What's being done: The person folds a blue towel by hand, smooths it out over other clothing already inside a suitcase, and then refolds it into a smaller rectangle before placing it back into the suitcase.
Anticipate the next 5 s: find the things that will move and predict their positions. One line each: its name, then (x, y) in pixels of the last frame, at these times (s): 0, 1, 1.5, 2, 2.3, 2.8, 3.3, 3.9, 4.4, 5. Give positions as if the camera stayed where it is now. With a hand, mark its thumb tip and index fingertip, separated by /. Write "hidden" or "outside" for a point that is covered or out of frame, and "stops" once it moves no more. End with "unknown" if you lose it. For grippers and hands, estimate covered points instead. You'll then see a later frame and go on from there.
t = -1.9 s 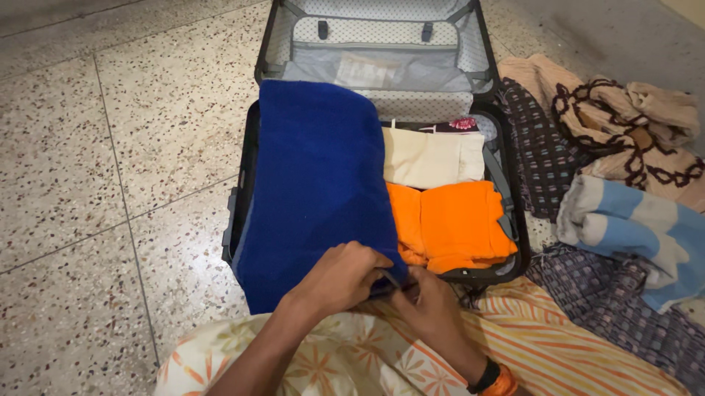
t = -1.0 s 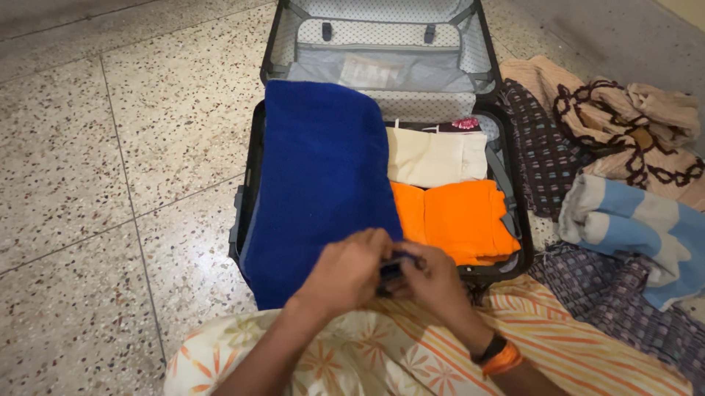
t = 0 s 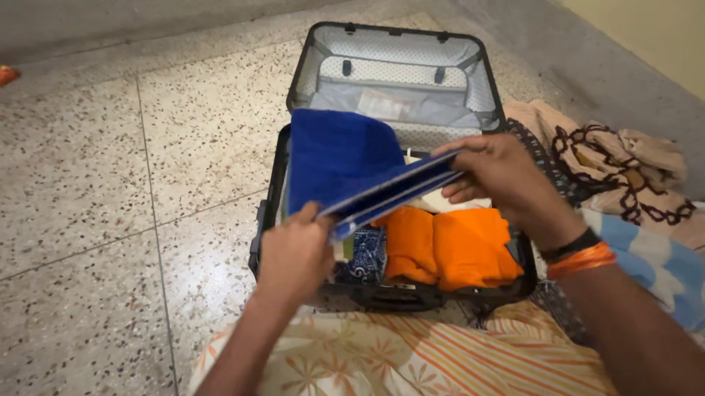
dark blue towel with white stripes: (355, 174) (432, 134) (477, 110) (493, 107) (481, 179) (399, 190) stops

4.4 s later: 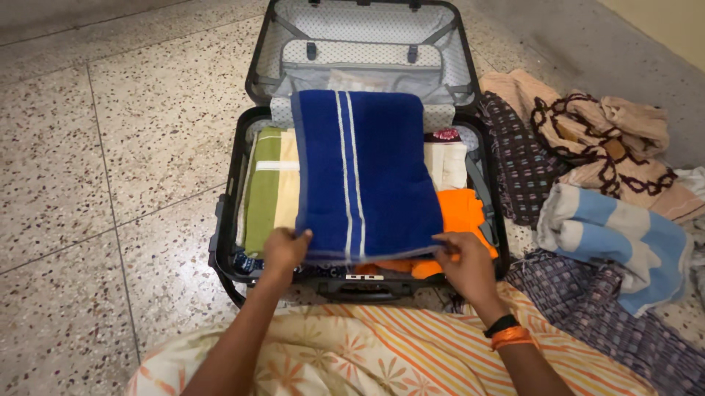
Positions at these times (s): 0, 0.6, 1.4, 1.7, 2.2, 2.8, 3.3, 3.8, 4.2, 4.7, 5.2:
dark blue towel with white stripes: (366, 178) (369, 179) (375, 178) (374, 179) (375, 175) (375, 177) (374, 196) (377, 212) (377, 210) (369, 186) (375, 180)
left hand: (311, 230)/(302, 239) (321, 231)/(318, 242) (332, 235)/(322, 250) (325, 231)/(304, 215) (316, 231)/(331, 208) (318, 241)/(330, 221) (327, 290)/(328, 264) (315, 311)/(346, 259) (311, 289)/(347, 255) (328, 229)/(318, 241) (332, 234)/(327, 238)
right hand: (438, 249)/(439, 234) (436, 252)/(440, 224) (458, 248)/(447, 225) (454, 257)/(445, 224) (450, 242)/(447, 215) (454, 237)/(447, 218) (479, 280)/(463, 260) (483, 284)/(445, 246) (477, 262)/(440, 242) (446, 228)/(443, 221) (463, 223)/(461, 220)

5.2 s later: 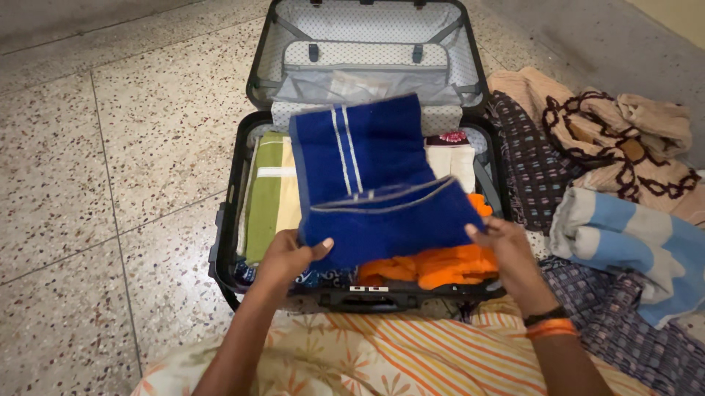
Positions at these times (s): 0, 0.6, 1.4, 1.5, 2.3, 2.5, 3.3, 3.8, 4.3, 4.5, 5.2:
dark blue towel with white stripes: (374, 187) (380, 205) (376, 205) (374, 207) (380, 202) (383, 204) (399, 209) (395, 204) stops
left hand: (330, 245)/(325, 247) (330, 245)/(307, 248) (368, 272)/(336, 246) (367, 268)/(340, 243) (337, 248)/(312, 251) (346, 249)/(303, 246) (372, 262)/(351, 253) (408, 293)/(393, 247) (395, 260)/(378, 238) (354, 243)/(339, 235) (362, 243)/(362, 238)
right hand: (468, 230)/(465, 228) (468, 235)/(481, 227) (429, 242)/(436, 212) (410, 251)/(415, 218) (454, 226)/(471, 222) (446, 237)/(455, 230) (485, 220)/(501, 209) (419, 239)/(426, 208) (477, 226)/(481, 196) (462, 246)/(462, 217) (478, 256)/(467, 230)

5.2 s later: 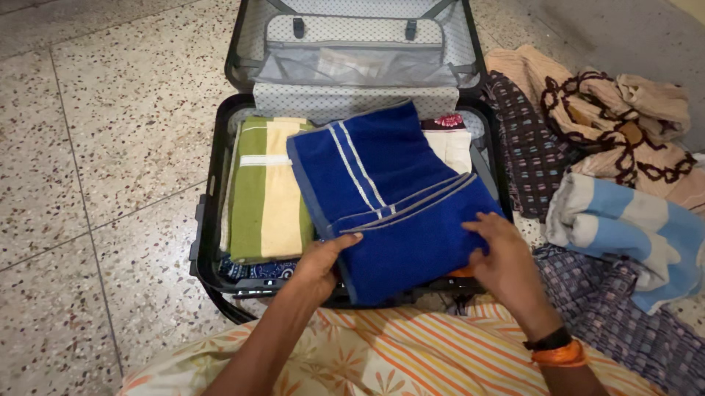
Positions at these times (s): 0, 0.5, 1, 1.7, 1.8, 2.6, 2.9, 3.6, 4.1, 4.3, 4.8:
dark blue towel with white stripes: (389, 200) (390, 201) (390, 200) (390, 194) (391, 195) (413, 215) (407, 209) (402, 199) (394, 196) (387, 193) (383, 189)
left hand: (357, 237)/(357, 231) (353, 235)/(353, 236) (346, 231)/(350, 234) (370, 288)/(379, 242) (368, 288)/(378, 246) (392, 257)/(391, 242) (362, 234)/(360, 222) (366, 238)/(351, 209) (359, 232)/(350, 216) (350, 219)/(333, 206) (336, 217)/(326, 208)
right hand: (478, 250)/(467, 224) (493, 247)/(496, 211) (486, 229)/(487, 237) (484, 225)/(481, 226) (486, 223)/(488, 223) (531, 202)/(542, 192) (458, 227)/(489, 181) (425, 240)/(438, 196) (419, 246)/(425, 206) (415, 250)/(421, 210) (410, 257)/(414, 226)

